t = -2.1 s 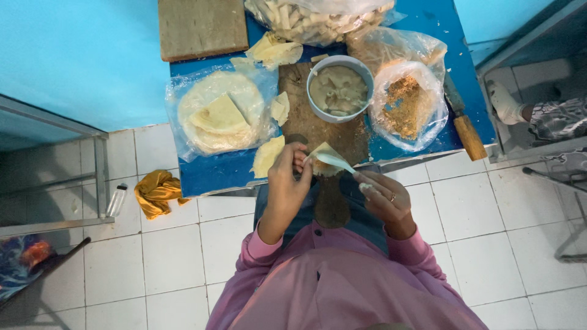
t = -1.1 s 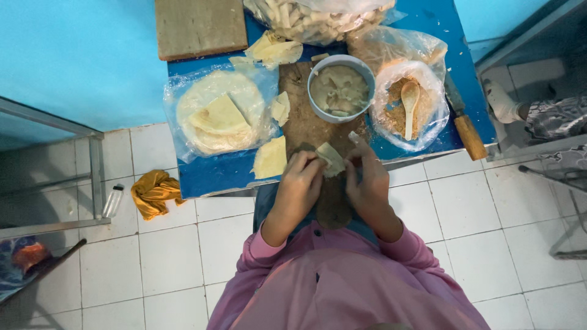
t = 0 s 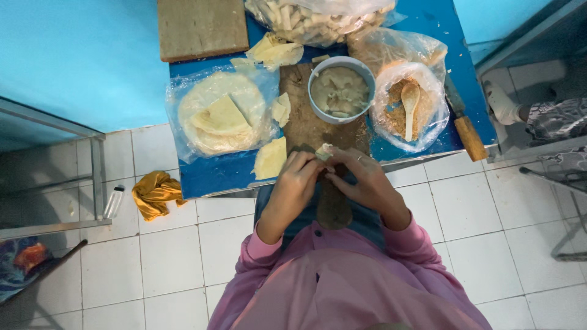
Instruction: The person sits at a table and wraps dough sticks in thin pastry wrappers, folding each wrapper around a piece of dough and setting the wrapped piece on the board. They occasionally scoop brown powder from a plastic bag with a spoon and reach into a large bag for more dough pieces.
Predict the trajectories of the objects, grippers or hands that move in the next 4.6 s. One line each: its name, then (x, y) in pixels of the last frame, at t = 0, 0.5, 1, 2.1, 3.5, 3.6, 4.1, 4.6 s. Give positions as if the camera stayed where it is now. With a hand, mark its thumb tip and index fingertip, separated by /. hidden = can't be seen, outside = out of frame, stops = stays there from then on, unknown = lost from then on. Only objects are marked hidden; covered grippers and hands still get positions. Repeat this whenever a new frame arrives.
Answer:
thin pastry wrapper piece: (270, 159) (270, 159) (270, 159) (270, 159) (285, 162) (285, 162) (248, 160) (327, 158)
left hand: (318, 171)/(322, 163) (319, 168)/(321, 161) (319, 163)/(321, 157) (311, 149)/(312, 138) (278, 153)/(279, 147) (279, 154)/(280, 149) (227, 155)/(220, 154) (325, 152)/(328, 140)
right hand: (330, 172)/(331, 150) (331, 167)/(329, 149) (331, 162)/(329, 136) (334, 154)/(328, 130) (293, 157)/(284, 134) (291, 153)/(285, 127) (299, 142)/(291, 123) (359, 128)/(349, 107)

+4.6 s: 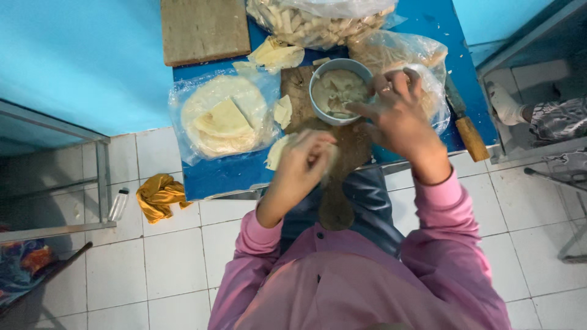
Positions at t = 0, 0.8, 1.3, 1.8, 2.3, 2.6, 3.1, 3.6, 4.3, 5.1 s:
white plastic spoon: (410, 105) (410, 105) (410, 105) (410, 105) (410, 105) (405, 104) (400, 107) (426, 88) (407, 109) (350, 162)
thin pastry wrapper piece: (328, 159) (336, 167) stops
left hand: (327, 154)/(330, 142) (319, 173)/(315, 169) (318, 173)/(315, 170) (319, 175)/(316, 170) (318, 175)/(315, 170) (318, 174)/(316, 169) (317, 174)/(315, 170) (318, 175)/(316, 170) (316, 175)/(314, 165) (316, 173)/(314, 159)
right hand: (360, 130)/(351, 109) (366, 121)/(357, 112) (361, 127)/(355, 102) (342, 172)/(334, 153) (397, 131)/(407, 113) (406, 128)/(419, 108) (408, 116)/(424, 97) (430, 89)/(433, 69) (439, 108)/(456, 96) (381, 156)/(396, 144)

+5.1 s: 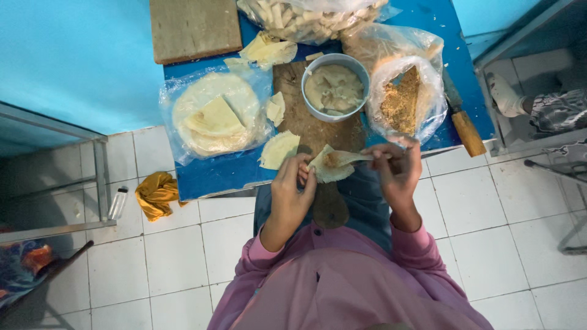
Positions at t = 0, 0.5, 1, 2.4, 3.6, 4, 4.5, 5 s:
white plastic spoon: (346, 158) (344, 160) (421, 96) (409, 98) stops
left hand: (312, 170)/(309, 156) (314, 169)/(311, 156) (321, 170)/(321, 159) (324, 180)/(326, 171) (320, 172)/(323, 166) (321, 176)/(324, 167) (319, 167)/(323, 161) (318, 159)/(319, 154)
right hand: (378, 151)/(392, 139) (380, 156)/(395, 145) (431, 113)/(456, 105) (338, 185)/(343, 168) (336, 170)/(341, 152) (334, 172)/(336, 154) (335, 167)/(333, 147) (337, 161)/(332, 148)

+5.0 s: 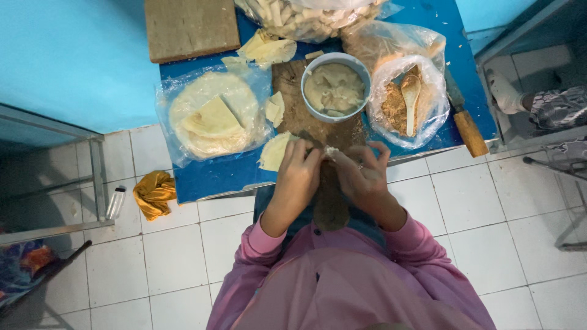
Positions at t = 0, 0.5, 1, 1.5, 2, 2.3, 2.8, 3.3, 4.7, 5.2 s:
thin pastry wrapper piece: (274, 151) (274, 151) (292, 153) (289, 162) (286, 165) (286, 166) (281, 164) (255, 200) (322, 161) (320, 161)
left hand: (318, 159)/(319, 153) (287, 148)/(287, 129) (286, 141)/(287, 136) (289, 151)/(290, 145) (285, 157)/(288, 151) (283, 165)/(286, 159) (282, 170)/(282, 166) (247, 188)/(239, 189) (324, 180)/(317, 160) (322, 182)/(319, 166)
right hand: (337, 160)/(332, 148) (334, 165)/(320, 136) (364, 80)/(365, 51) (299, 142)/(294, 117) (294, 145)/(284, 114) (290, 148)/(275, 121) (293, 140)/(277, 116) (289, 130)/(273, 106) (363, 116)/(356, 101) (334, 161)/(331, 144)

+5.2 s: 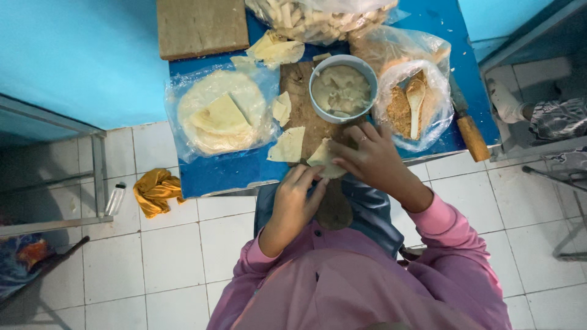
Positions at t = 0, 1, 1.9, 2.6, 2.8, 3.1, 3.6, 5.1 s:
white plastic spoon: (415, 100) (413, 98) (414, 109) (353, 150) (345, 154) (346, 159) (415, 117) (415, 117)
left hand: (325, 182)/(322, 167) (315, 172)/(310, 168) (309, 170)/(302, 165) (309, 165)/(304, 163) (309, 165)/(303, 161) (309, 163)/(304, 161) (325, 162)/(323, 157) (328, 171)/(327, 153)
right hand: (337, 162)/(334, 146) (414, 125)/(426, 110) (444, 119)/(454, 112) (389, 148)/(402, 140) (379, 158)/(389, 153) (383, 173)/(387, 176) (381, 150)/(393, 140) (336, 171)/(343, 154)

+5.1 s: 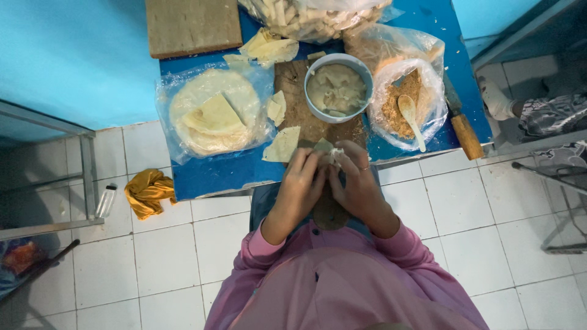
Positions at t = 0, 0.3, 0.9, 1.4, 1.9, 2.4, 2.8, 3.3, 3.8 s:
left hand: (323, 170)/(322, 152) (324, 169)/(323, 153) (323, 174)/(324, 164) (323, 174)/(326, 164) (321, 171)/(323, 162) (318, 168)/(320, 162) (315, 163)/(320, 157) (317, 166)/(321, 159) (314, 159)/(316, 152)
right hand: (331, 170)/(338, 153) (332, 172)/(338, 163) (340, 182)/(334, 167) (336, 175)/(337, 159) (334, 171)/(332, 152) (332, 164)/(331, 136) (333, 157)/(327, 128) (333, 159)/(324, 138) (330, 155)/(320, 135)

